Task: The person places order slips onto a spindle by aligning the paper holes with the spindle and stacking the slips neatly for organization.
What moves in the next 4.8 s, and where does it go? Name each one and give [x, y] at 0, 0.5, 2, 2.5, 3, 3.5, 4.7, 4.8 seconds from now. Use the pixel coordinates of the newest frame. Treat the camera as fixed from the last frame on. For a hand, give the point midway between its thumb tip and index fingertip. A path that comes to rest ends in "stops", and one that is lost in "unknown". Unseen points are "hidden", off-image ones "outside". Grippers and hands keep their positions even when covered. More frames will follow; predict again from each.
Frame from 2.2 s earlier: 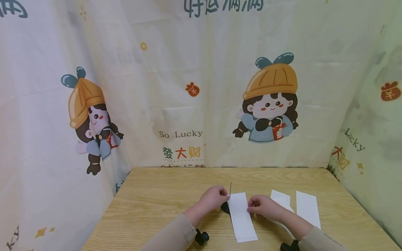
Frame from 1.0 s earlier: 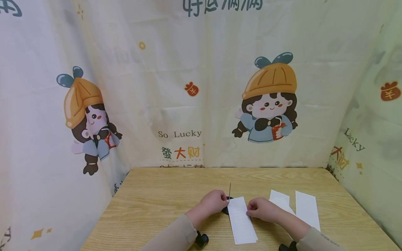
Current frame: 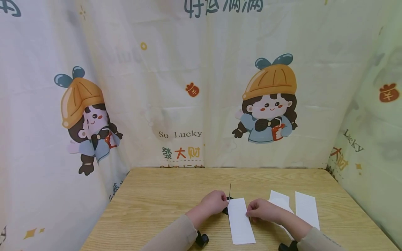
white lined order slip: [285, 207] [285, 207] [285, 207] [285, 207] [287, 214] [287, 219] stops
right hand: [248, 219] [249, 221] [272, 208] [281, 206] [283, 204] [283, 207] stops

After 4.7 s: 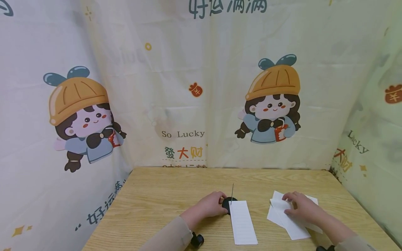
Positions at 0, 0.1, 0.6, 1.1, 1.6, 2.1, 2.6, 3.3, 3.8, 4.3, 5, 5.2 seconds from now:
white lined order slip: [290, 219] [290, 219] [289, 219] [290, 217] [288, 214] [279, 210] [269, 208] [257, 204] [250, 202] [247, 202] stops
left hand: [228, 209] [228, 209] [228, 209] [228, 209] [227, 209] [227, 209] [227, 206] [227, 195] [230, 190] [234, 186] stops
right hand: [285, 209] [285, 209] [285, 204] [287, 200] [286, 195] [279, 191] [269, 190] [258, 186] [252, 185] [249, 185] stops

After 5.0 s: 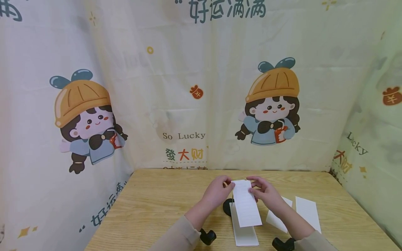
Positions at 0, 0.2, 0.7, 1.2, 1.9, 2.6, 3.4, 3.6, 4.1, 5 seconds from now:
white lined order slip: [246, 203] [247, 203] [245, 201] [243, 202] [242, 202] [243, 204] [243, 211] [243, 213] [243, 217] [243, 222]
left hand: [235, 186] [236, 185] [236, 185] [236, 185] [233, 184] [233, 186] [232, 194] [232, 195] [232, 200] [231, 205]
right hand: [248, 186] [249, 185] [249, 186] [251, 193] [250, 194] [250, 196] [249, 203] [249, 204] [248, 209] [249, 215]

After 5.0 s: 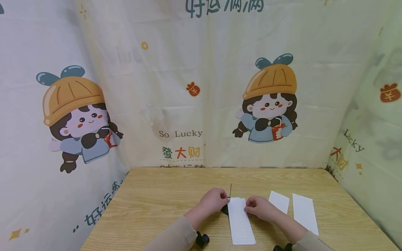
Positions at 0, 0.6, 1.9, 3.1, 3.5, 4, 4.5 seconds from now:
white lined order slip: [280, 203] [280, 203] [280, 203] [280, 203] [280, 208] [282, 209] [284, 212]
right hand: [246, 213] [247, 215] [259, 207] [287, 201] stops

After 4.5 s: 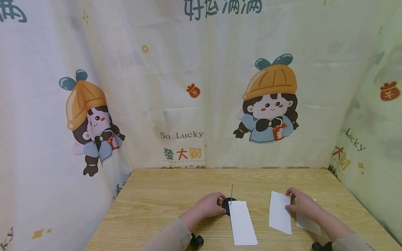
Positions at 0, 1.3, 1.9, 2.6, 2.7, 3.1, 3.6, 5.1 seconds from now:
white lined order slip: [280, 212] [276, 207] [271, 208] [263, 207] [260, 207] [253, 206] [247, 206] [243, 203]
right hand: [287, 203] [281, 189] [276, 188] [267, 185] [265, 185] [258, 184] [251, 184] [246, 183]

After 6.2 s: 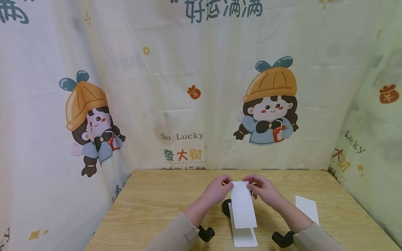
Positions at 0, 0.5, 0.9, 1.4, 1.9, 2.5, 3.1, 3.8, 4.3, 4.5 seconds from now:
white lined order slip: [243, 204] [242, 204] [241, 202] [241, 203] [242, 203] [242, 205] [242, 211] [240, 215] [241, 218] [241, 219]
left hand: [234, 186] [232, 185] [232, 186] [232, 187] [232, 187] [231, 189] [230, 195] [230, 200] [230, 202] [229, 204]
right hand: [246, 184] [246, 184] [247, 188] [248, 196] [248, 196] [247, 197] [247, 203] [246, 207] [246, 209] [246, 211]

